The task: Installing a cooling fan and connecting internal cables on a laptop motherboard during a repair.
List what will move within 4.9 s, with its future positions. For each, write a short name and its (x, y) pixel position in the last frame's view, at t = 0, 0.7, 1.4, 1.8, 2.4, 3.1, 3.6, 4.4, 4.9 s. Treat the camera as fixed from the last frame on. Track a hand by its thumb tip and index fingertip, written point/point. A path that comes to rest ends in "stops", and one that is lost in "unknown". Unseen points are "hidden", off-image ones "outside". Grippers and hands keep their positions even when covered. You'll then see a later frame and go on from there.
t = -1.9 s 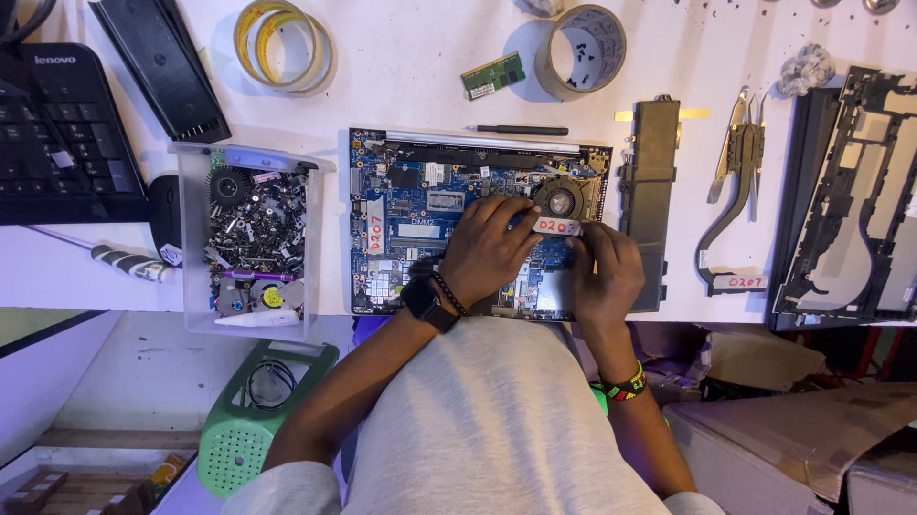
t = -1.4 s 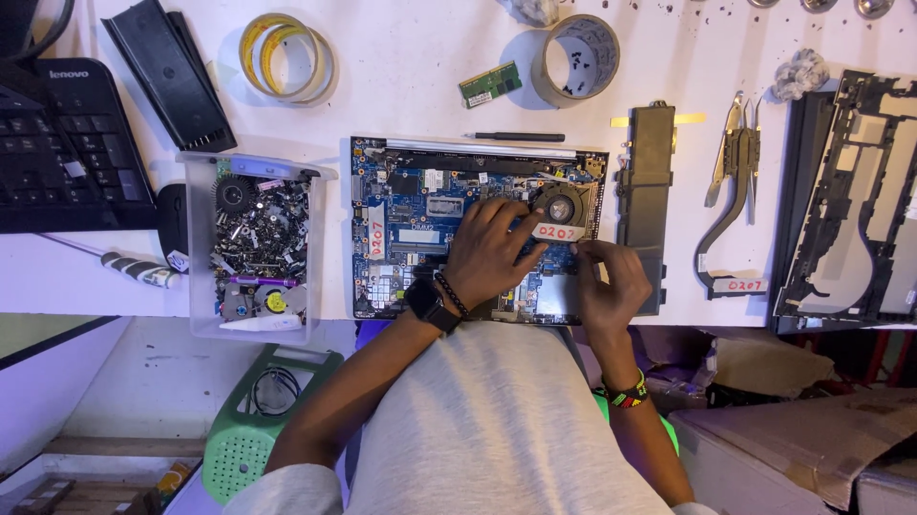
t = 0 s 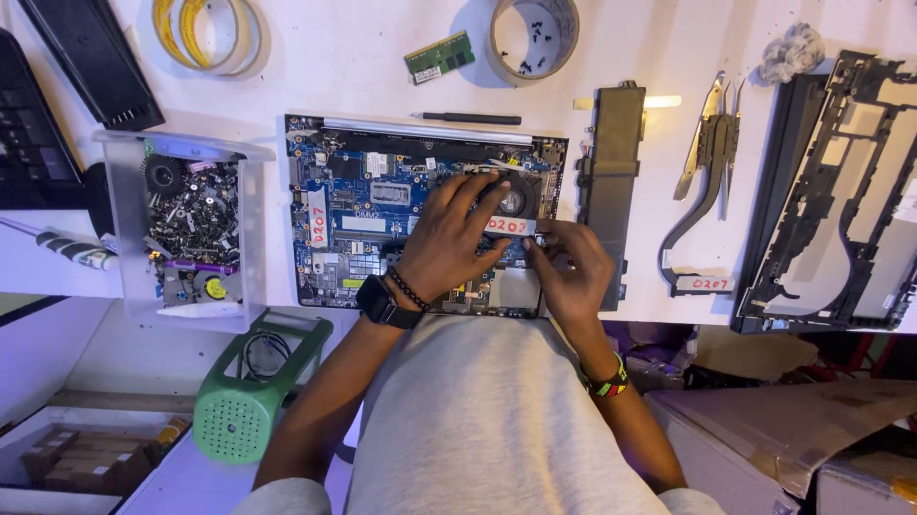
black cooling fan labelled 0207: (513, 203) (511, 199) (511, 202) (513, 202) (513, 208) (516, 234) (515, 260) (482, 240) (506, 234)
left hand: (502, 241)/(508, 183) (504, 235)/(505, 179) (505, 234)/(506, 181) (509, 236)/(504, 179) (504, 243)/(514, 175) (484, 216)/(506, 250) (486, 237)/(506, 222) (484, 275)/(465, 213) (441, 241)/(428, 217)
right hand: (525, 241)/(539, 225) (522, 232)/(530, 216) (530, 237)/(536, 220) (551, 238)/(556, 222) (534, 252)/(543, 234) (531, 250)/(549, 218) (538, 262)/(558, 253) (481, 284)/(492, 215) (499, 264)/(515, 210)

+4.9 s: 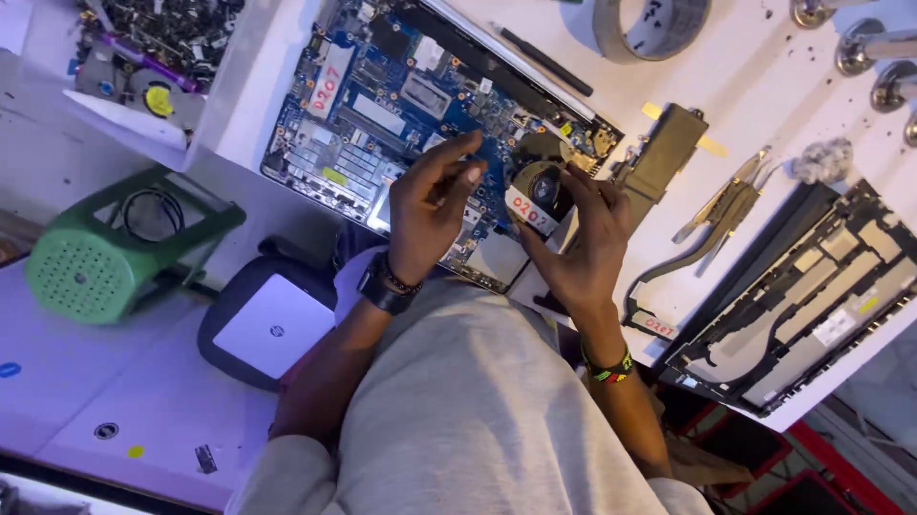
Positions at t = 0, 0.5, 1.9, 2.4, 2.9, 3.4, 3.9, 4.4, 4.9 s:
black cooling fan labelled 0207: (540, 196) (535, 174) (548, 183) (550, 197) (549, 181) (545, 163) (543, 164) (550, 160) (550, 165)
left hand: (471, 171)/(476, 137) (461, 162)/(472, 143) (553, 123)/(564, 112) (584, 132)/(570, 122) (592, 114)/(595, 108) stops
right hand: (515, 224)/(562, 176) (511, 199)/(551, 163) (525, 211)/(581, 154) (524, 221)/(576, 179) (521, 196)/(584, 163) (517, 189)/(559, 156) (516, 191)/(557, 164) (526, 194)/(538, 185) (527, 199)/(593, 153)

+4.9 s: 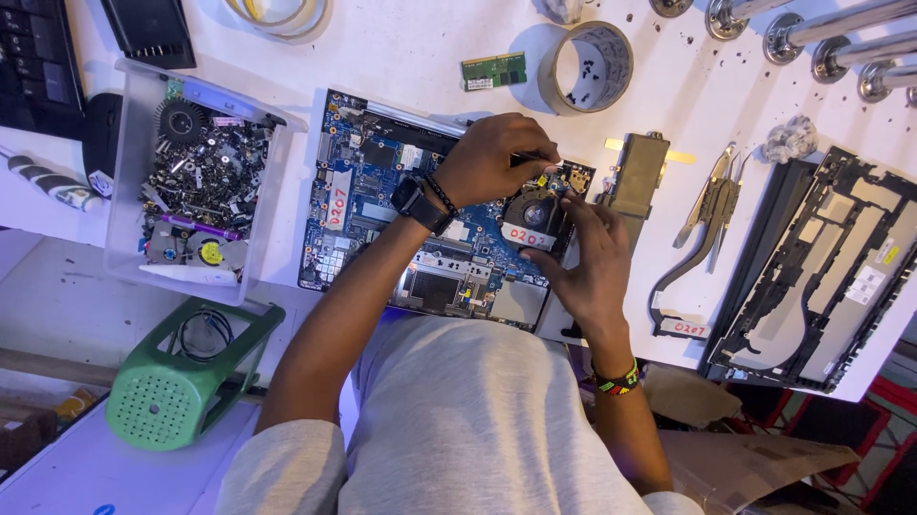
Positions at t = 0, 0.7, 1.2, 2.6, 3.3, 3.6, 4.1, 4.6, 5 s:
left hand: (556, 166)/(556, 160) (555, 165)/(556, 158) (555, 166)/(556, 159) (493, 221)/(495, 218) (499, 224)/(489, 220) (500, 227)/(493, 216) stops
right hand: (522, 251)/(565, 201) (521, 252)/(560, 205) (515, 240)/(532, 204) (523, 253)/(556, 209) (544, 251)/(564, 226) (553, 241)/(567, 238) (548, 243)/(568, 236) stops

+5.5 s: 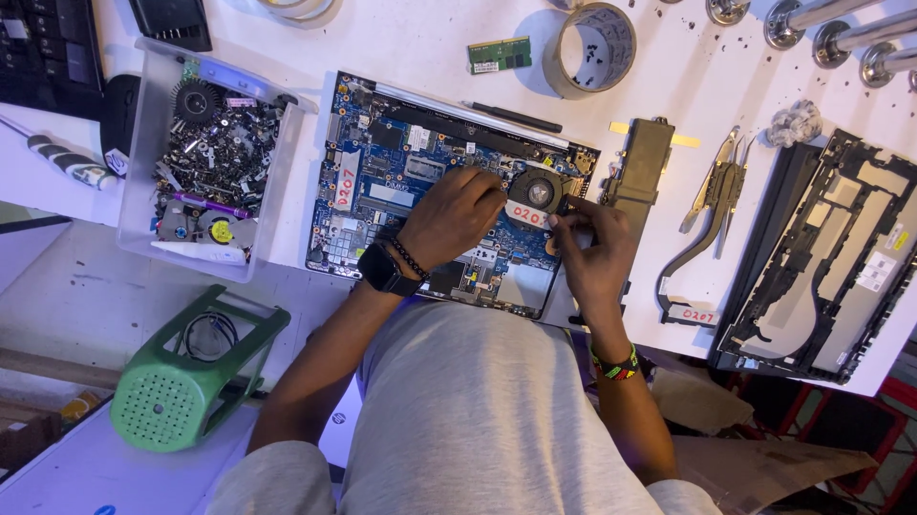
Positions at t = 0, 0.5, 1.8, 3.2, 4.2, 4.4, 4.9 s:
black cooling fan labelled 0207: (536, 196) (535, 196) (546, 195) (537, 190) (542, 178) (539, 186) (535, 184)
left hand: (507, 203)/(503, 194) (505, 208)/(505, 201) (526, 210)/(537, 207) (517, 222)/(539, 194) (535, 210)/(550, 188) (522, 191)/(531, 167) (518, 155)/(529, 144)
right hand: (551, 219)/(571, 199) (550, 217)/(563, 192) (567, 174)/(567, 160) (538, 147)/(541, 140) (555, 141)/(556, 137) (560, 139)/(561, 137) (561, 147)/(564, 147)

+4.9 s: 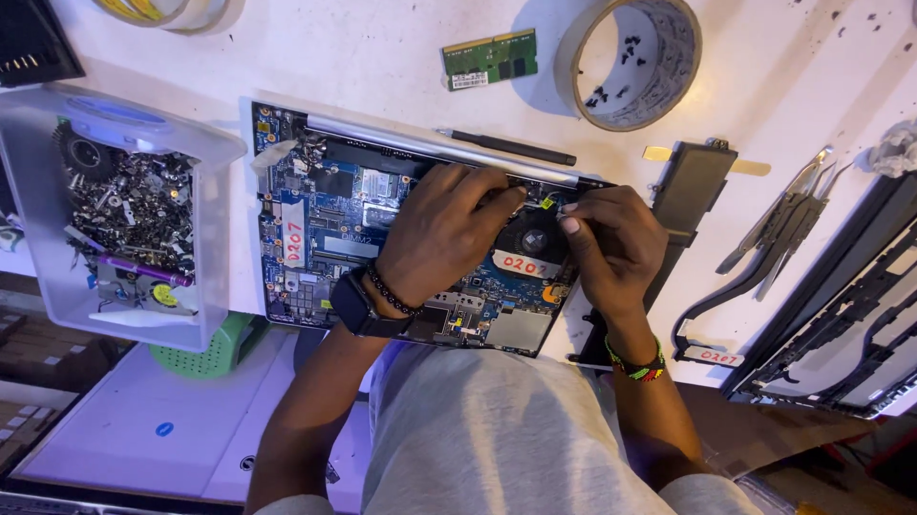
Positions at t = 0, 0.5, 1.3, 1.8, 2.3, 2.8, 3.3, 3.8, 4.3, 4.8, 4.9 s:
left hand: (509, 210)/(523, 196) (514, 204)/(526, 193) (525, 256)/(512, 226) (521, 257)/(509, 224) (515, 257)/(503, 228) (503, 257)/(496, 230) (503, 248)/(493, 225) (509, 244)/(504, 216) (507, 266)/(515, 244) (509, 270)/(513, 266) (504, 268)/(518, 261)
right hand: (564, 217)/(569, 211) (580, 223)/(586, 218) (560, 222)/(561, 220) (534, 219)/(533, 217) (523, 199)/(518, 200) (526, 226)/(514, 222) (497, 213)/(498, 210) (509, 214)/(518, 208) (597, 275)/(598, 260) (573, 312)/(548, 290) (568, 309)/(546, 291)

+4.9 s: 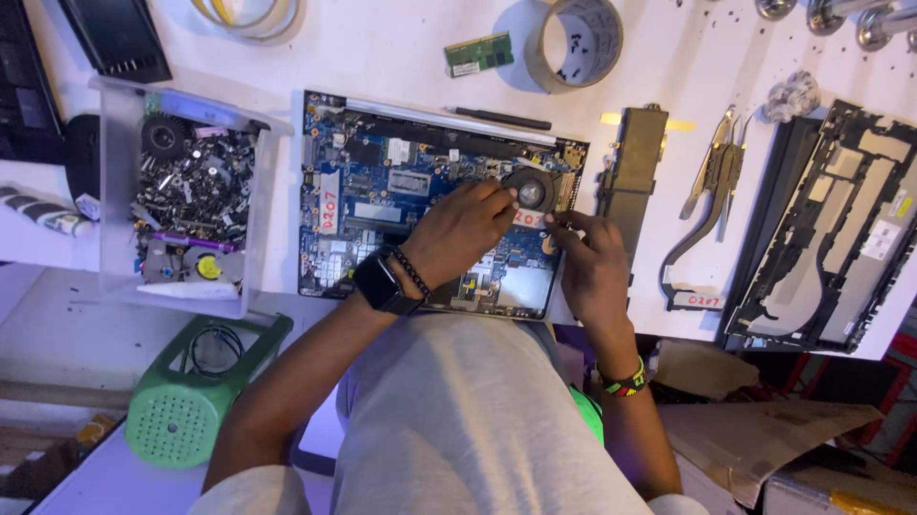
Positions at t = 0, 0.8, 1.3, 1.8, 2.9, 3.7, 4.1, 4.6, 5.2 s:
slim black screwdriver: (502, 117) (502, 117) (502, 117) (502, 117) (489, 117) (539, 220) (532, 216) (529, 215) hidden
left hand: (507, 214)/(518, 208) (515, 232)/(519, 208) (541, 254)/(556, 233) (457, 243)/(464, 225) (389, 271)/(395, 253) (502, 258)/(497, 251) (499, 259)/(497, 251) (501, 257)/(493, 251) (545, 230)/(551, 214)
right hand: (566, 238)/(545, 224) (581, 235)/(569, 229) (721, 269)/(721, 265) (643, 178)/(670, 150) (521, 123)/(517, 112) (556, 219)/(560, 211) (530, 208)/(540, 202) (523, 212)/(534, 209) (519, 207)/(533, 206)

